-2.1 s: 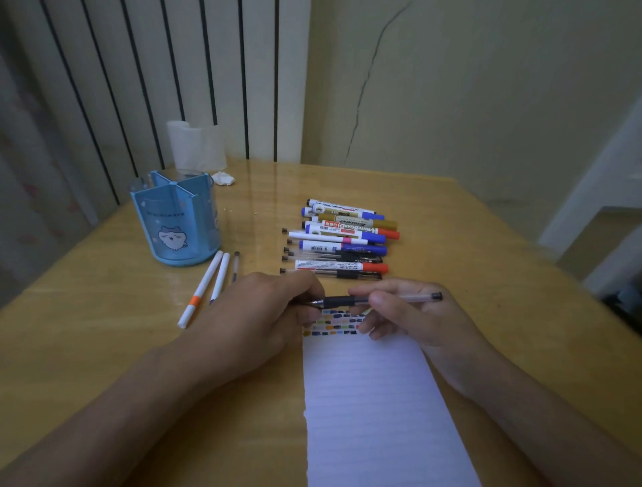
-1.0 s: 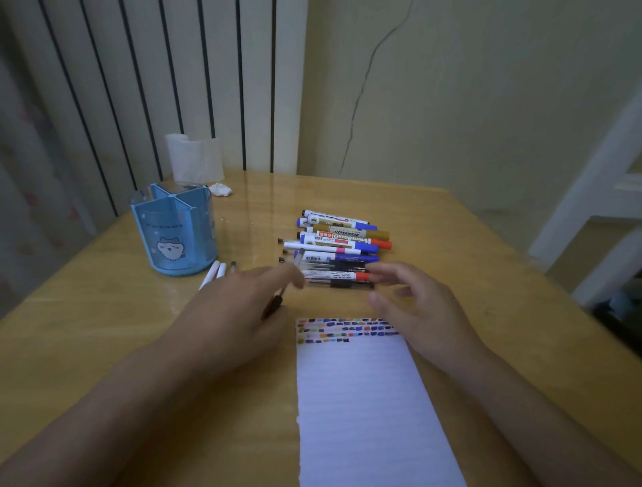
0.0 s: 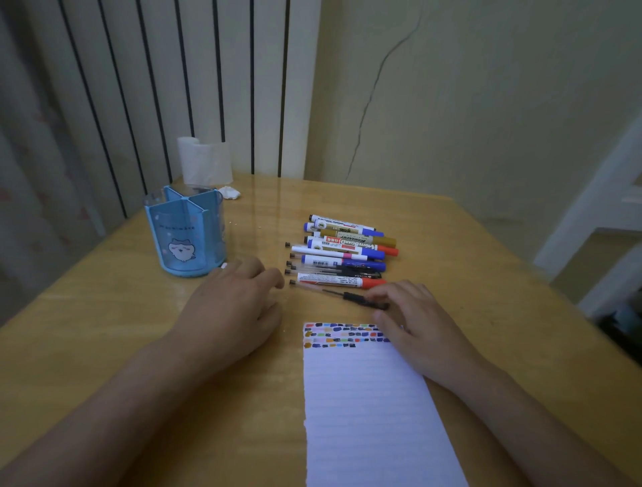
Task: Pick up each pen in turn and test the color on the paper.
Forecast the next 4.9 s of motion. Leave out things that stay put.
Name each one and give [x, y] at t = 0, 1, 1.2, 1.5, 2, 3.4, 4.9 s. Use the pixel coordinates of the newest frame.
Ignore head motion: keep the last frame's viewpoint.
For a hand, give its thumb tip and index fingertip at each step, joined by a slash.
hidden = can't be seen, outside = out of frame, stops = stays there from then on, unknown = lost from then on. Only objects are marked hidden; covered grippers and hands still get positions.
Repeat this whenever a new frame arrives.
black gel pen with clear barrel: [339, 294] [351, 300] [381, 272] [394, 316] [425, 305] [399, 307] [401, 308]
left hand: [285, 296]/[288, 278] [308, 292]/[322, 272] [320, 290]/[320, 229] [343, 335]/[340, 322] [306, 296]/[315, 295] [334, 366]/[328, 315] [334, 368]/[328, 317]
right hand: [376, 312]/[363, 297] [369, 308]/[361, 292] [377, 294]/[377, 295] [361, 301]/[356, 314] [385, 292]/[369, 304] [366, 334]/[361, 330] [363, 334]/[363, 332]

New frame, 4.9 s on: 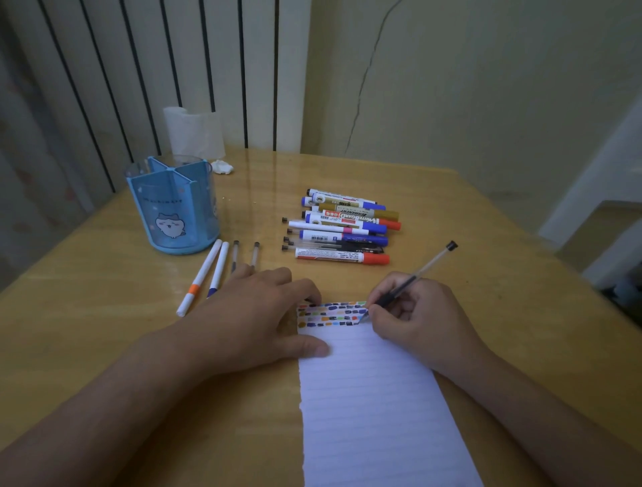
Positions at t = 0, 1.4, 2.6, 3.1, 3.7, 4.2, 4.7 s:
black gel pen with clear barrel: [408, 282] [407, 285] [425, 274] [411, 278] [389, 277] [367, 288] [370, 290]
left hand: [335, 346]/[329, 294] [337, 345]/[329, 295] [335, 344]/[331, 293] [314, 282]/[322, 279] [312, 288]/[317, 294] [321, 291]/[330, 285] [332, 293]/[341, 280]
right hand: [366, 310]/[366, 308] [366, 313]/[366, 314] [378, 291]/[374, 286] [381, 278]/[378, 279] [380, 274]/[378, 274] [372, 292]/[369, 287] [378, 291]/[371, 291]

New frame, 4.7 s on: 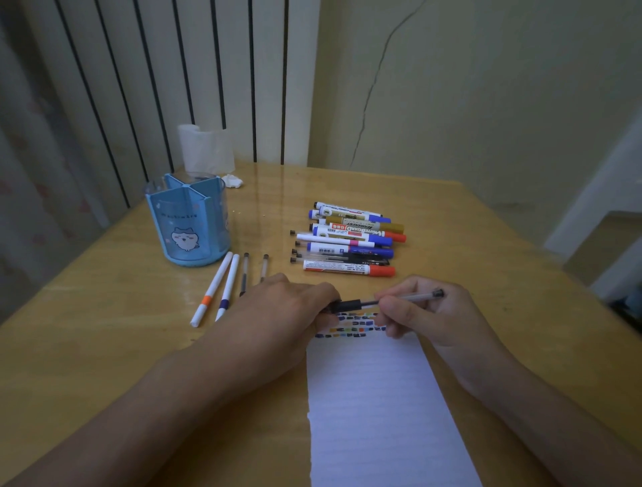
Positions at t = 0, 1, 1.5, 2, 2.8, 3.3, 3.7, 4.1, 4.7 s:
black gel pen with clear barrel: [376, 302] [386, 303] [351, 291] [266, 254] [261, 263] [258, 270] stops
white marker with red cap: [349, 268] [349, 268] [349, 268] [349, 268] [349, 268] [350, 270] [350, 281] [351, 286] [347, 292]
left hand: [340, 305]/[348, 292] [344, 324]/[356, 307] [327, 299]/[334, 292] [276, 282]/[273, 282] [297, 294]/[298, 281] [338, 368]/[336, 301] [337, 369]/[339, 298] [338, 365]/[341, 298] [303, 289]/[320, 274]
right hand: [384, 303]/[377, 303] [383, 297]/[384, 312] [388, 281]/[372, 297] [384, 293]/[371, 313] [401, 290]/[387, 269] [391, 294]/[383, 260] [389, 297]/[378, 281] [391, 297]/[379, 282] [380, 303]/[371, 285]

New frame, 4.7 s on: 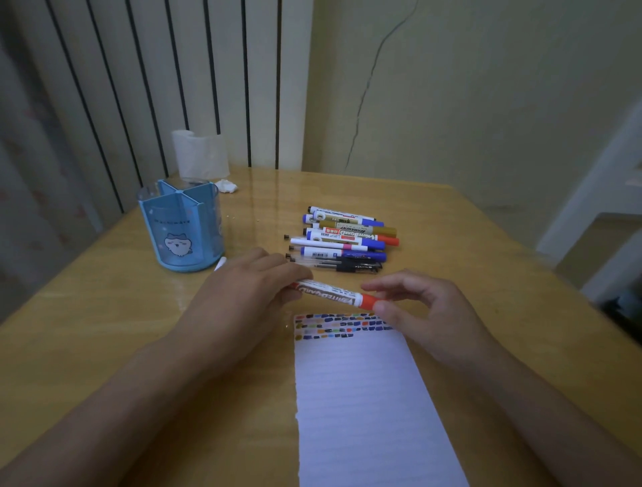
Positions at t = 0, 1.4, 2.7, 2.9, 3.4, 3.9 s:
white marker with red cap: [339, 295] [369, 315] [408, 289] [402, 297] stops
left hand: [296, 294]/[313, 278] [343, 320]/[343, 316] [337, 366]/[328, 309] stops
right hand: [372, 306]/[363, 288] [359, 300]/[352, 326] [381, 297]/[384, 304] [373, 312]/[373, 306] [376, 315]/[379, 317] [376, 317]/[379, 318]

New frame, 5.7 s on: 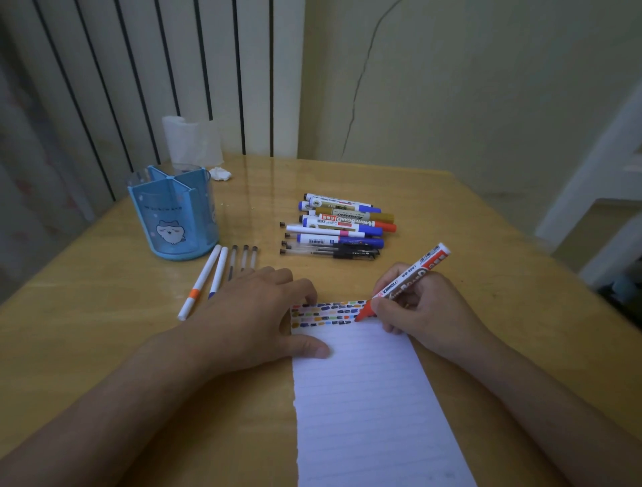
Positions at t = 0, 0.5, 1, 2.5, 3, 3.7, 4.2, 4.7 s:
white marker with red cap: [403, 282] [404, 281] [404, 281] [367, 288] [371, 282] hidden hidden hidden
left hand: [335, 350]/[326, 297] [335, 350]/[326, 297] [335, 349]/[327, 298] [314, 291]/[329, 282] [304, 292]/[318, 279] unknown
right hand: [373, 300]/[377, 303] [374, 300]/[378, 302] [375, 300]/[378, 302] [365, 286]/[353, 278] [366, 282]/[342, 269] unknown

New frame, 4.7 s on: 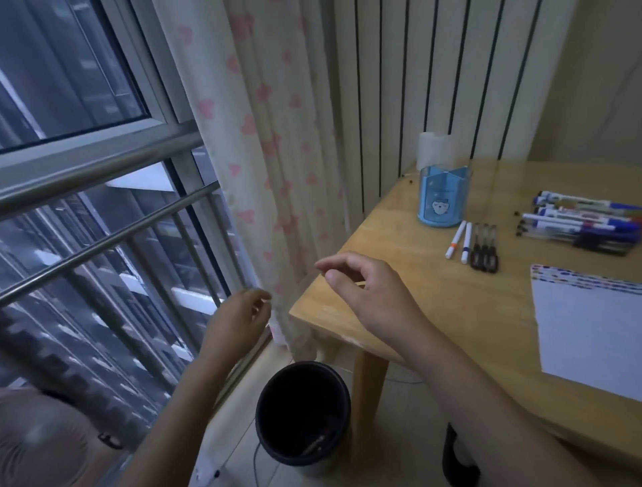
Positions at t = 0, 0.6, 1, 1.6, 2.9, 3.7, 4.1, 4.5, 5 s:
black gel pen with clear barrel: [572, 242] [572, 242] [574, 241] [571, 257] outside outside outside outside outside
left hand: [268, 304]/[273, 300] [508, 236]/[513, 229] [548, 250]/[553, 234] [535, 244]/[542, 244] [614, 255]/[598, 255] [608, 257]/[606, 257] [609, 260]/[598, 265] [616, 259]/[602, 264] [574, 296]/[576, 260]
right hand: [330, 271]/[316, 267] [587, 250]/[571, 239] [633, 271]/[618, 256] [630, 268]/[618, 254] outside/[619, 251] [627, 240]/[622, 257] [625, 247]/[617, 267] [632, 246]/[623, 262] outside/[637, 248]

